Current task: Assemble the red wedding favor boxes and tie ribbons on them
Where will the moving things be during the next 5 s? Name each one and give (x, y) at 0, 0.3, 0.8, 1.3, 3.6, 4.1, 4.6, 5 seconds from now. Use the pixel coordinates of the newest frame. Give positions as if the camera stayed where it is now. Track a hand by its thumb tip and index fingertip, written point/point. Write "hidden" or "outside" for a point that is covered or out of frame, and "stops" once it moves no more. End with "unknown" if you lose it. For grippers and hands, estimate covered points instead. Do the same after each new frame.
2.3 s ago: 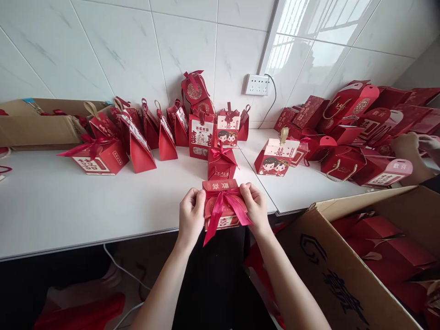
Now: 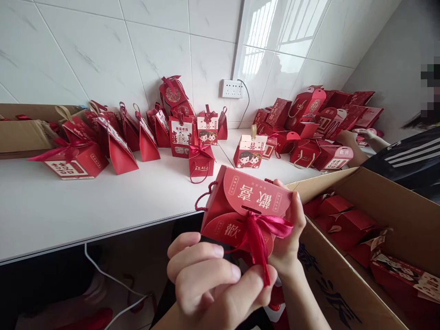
red favor box with gold characters and ribbon bow: (246, 211) (253, 208) (352, 229) (406, 246) hidden hidden hidden hidden
left hand: (251, 265)/(254, 272) (223, 216)/(220, 220) (289, 217)/(297, 201) (289, 217)/(298, 198) (254, 212)/(271, 207) unknown
right hand: (241, 226)/(295, 196) (249, 226)/(303, 191) (395, 233)/(348, 224) (391, 258)/outside unknown

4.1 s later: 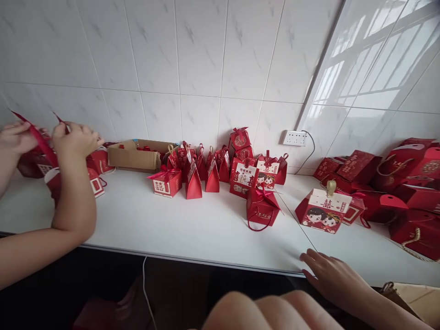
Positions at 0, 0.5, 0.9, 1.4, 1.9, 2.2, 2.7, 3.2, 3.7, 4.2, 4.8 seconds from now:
red favor box with round gold emblem and ribbon: (262, 208) (262, 208) (261, 206) (238, 212) (240, 205) (242, 207) (242, 205) (242, 205) (238, 207) (241, 199) (234, 211)
right hand: (306, 268)/(299, 266) (296, 252)/(290, 247) (290, 187)/(272, 188) (248, 183)/(246, 197) (259, 184)/(265, 198) (251, 196)/(263, 208) (250, 194)/(258, 207) (251, 194)/(259, 205) (285, 177)/(291, 188) (271, 144)/(248, 150) (252, 196)/(258, 204)

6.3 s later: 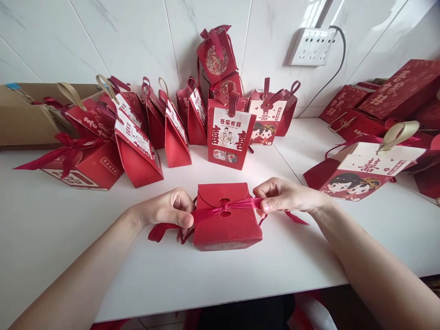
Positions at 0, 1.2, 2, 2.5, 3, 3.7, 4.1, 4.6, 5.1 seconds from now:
red favor box with round gold emblem and ribbon: (226, 218) (230, 230) (234, 232) (234, 234) (232, 232) (233, 233) (232, 231) stops
left hand: (194, 224)/(182, 237) (189, 222)/(193, 202) (226, 184)/(224, 188) (211, 190)/(206, 197) unknown
right hand: (261, 209)/(276, 206) (225, 195)/(220, 206) (226, 197)/(222, 202) (225, 199)/(216, 195) (225, 196)/(217, 194) (228, 197)/(228, 172) (228, 197)/(229, 160) (229, 198)/(232, 155) (230, 196)/(230, 169)

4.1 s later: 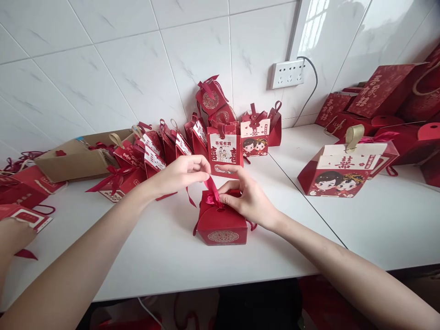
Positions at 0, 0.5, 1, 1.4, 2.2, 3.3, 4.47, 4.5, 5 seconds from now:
red favor box with round gold emblem and ribbon: (223, 221) (222, 222) (222, 222) (224, 223) (223, 224) (222, 221) (223, 264) (223, 267) (228, 286)
left hand: (211, 175)/(208, 177) (216, 178)/(213, 180) (212, 197)/(211, 199) (218, 205)/(212, 197) (216, 191)/(212, 196) (203, 204)/(198, 208) (202, 249)/(191, 276) (201, 252)/(190, 278) (199, 274)/(185, 301)
right hand: (218, 197)/(218, 171) (219, 198)/(220, 167) (220, 196)/(219, 177) (222, 196)/(220, 179) (227, 193)/(220, 199) (242, 204)/(235, 205) (244, 257)/(264, 279) (244, 262)/(266, 284) (258, 271)/(277, 287)

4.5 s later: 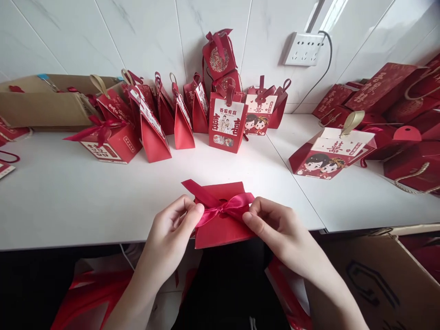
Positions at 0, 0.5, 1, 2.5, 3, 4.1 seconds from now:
red favor box with round gold emblem and ribbon: (222, 215) (226, 230) (226, 229) (233, 235) (235, 232) (236, 228)
left hand: (202, 202)/(189, 225) (201, 219)/(184, 241) (199, 219)/(185, 238) (217, 216)/(228, 216) (221, 217)/(228, 220) (221, 217)/(228, 221)
right hand: (243, 211)/(257, 229) (255, 218)/(265, 233) (256, 215)/(264, 228) (211, 189)/(215, 196) (210, 183)/(217, 190) (255, 189)/(258, 188)

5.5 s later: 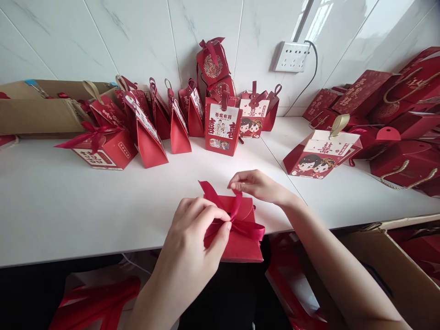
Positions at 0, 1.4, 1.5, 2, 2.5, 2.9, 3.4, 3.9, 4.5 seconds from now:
red favor box with round gold emblem and ribbon: (236, 229) (230, 229) stops
left hand: (221, 221)/(227, 225) (209, 218)/(206, 207) (199, 215)/(192, 217) (204, 215)/(189, 241) (202, 214)/(187, 239) (193, 195)/(197, 200) (209, 195)/(208, 200) (210, 195)/(206, 202) (206, 197)/(205, 203)
right hand: (229, 184)/(231, 190) (247, 235)/(266, 251) (248, 226)/(265, 248) (253, 214)/(268, 237) (255, 212)/(268, 232) (258, 188)/(254, 194) (253, 173)/(244, 185) (237, 187)/(233, 175) (240, 193)/(236, 189)

